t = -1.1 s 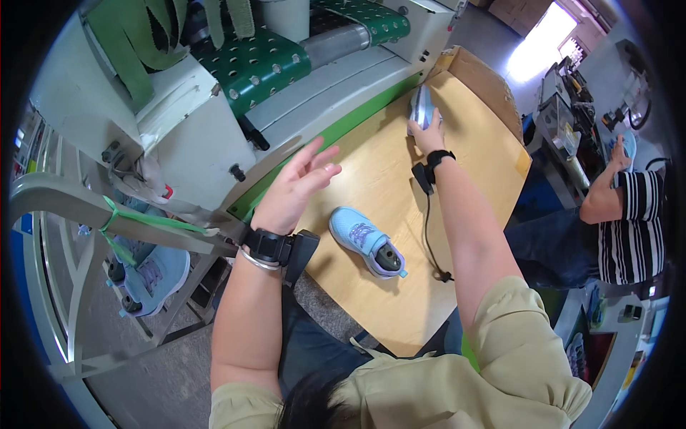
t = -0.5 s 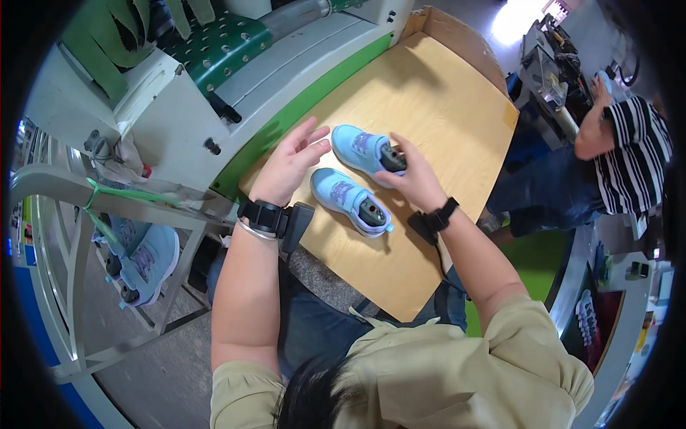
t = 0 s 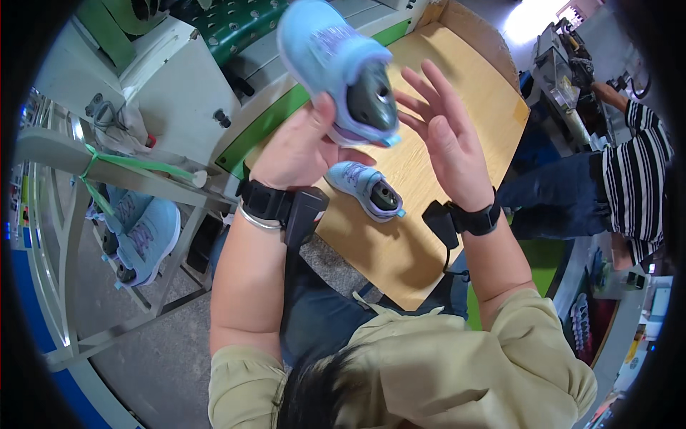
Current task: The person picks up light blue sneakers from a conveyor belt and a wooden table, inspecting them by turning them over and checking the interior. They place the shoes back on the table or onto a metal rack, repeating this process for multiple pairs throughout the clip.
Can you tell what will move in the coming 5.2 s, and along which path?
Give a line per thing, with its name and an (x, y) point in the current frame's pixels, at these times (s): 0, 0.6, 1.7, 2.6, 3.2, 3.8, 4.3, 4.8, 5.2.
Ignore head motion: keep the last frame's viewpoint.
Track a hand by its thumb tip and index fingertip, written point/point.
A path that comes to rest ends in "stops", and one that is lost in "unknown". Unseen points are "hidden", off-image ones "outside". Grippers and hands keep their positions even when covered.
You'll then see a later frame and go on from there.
light blue sneaker: (338, 71) (238, 22) outside outside outside outside outside outside hidden
light blue sneaker: (364, 190) (354, 181) outside outside outside outside outside outside hidden
light blue sneaker: hidden hidden hidden (435, 136) (363, 181) (364, 181) (366, 182) (372, 192) (372, 192)
light blue sneaker: hidden hidden hidden hidden hidden hidden (456, 42) (456, 42) (437, 43)
left hand: (315, 89)/(366, 83) (232, 57)/(273, 40) (233, 53)/(261, 29) (262, 84)/(291, 62) (282, 87)/(298, 74) (279, 89)/(291, 74) (294, 100)/(303, 84) (298, 111)/(306, 95) (321, 117)/(325, 102)
right hand: (416, 120)/(414, 74) (367, 213)/(374, 168) outside (432, 161)/(450, 130) (359, 208)/(370, 173) (363, 206)/(374, 173) (366, 209)/(377, 177) (378, 135)/(387, 121) (425, 59)/(448, 59)

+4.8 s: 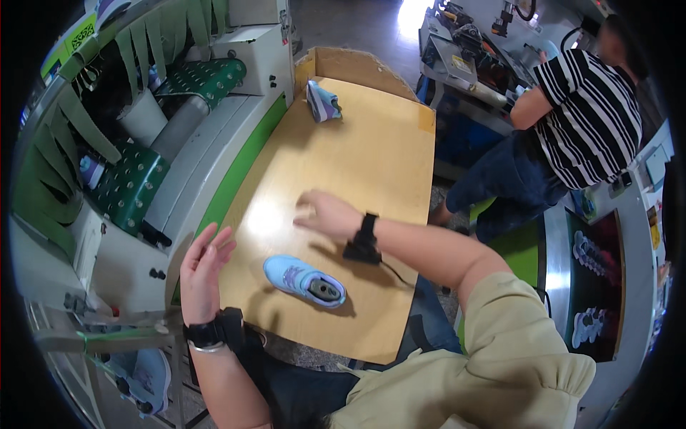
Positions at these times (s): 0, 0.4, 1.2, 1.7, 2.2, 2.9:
light blue sneaker: (304, 281) (304, 281) (304, 281) (304, 281) (252, 135) (144, 108)
light blue sneaker: (323, 102) (321, 101) (315, 226) (171, 239) (128, 196) (113, 183)
left hand: (211, 247)/(214, 225) (228, 246)/(230, 226) (253, 241)/(256, 224) (171, 240)/(213, 202) (142, 216)/(155, 193) (164, 220)/(173, 194)
right hand: (295, 225)/(301, 206) (319, 121)/(342, 108) (326, 244)/(337, 206) (304, 286)/(294, 224) (266, 161)/(289, 98) (308, 139)/(316, 114)

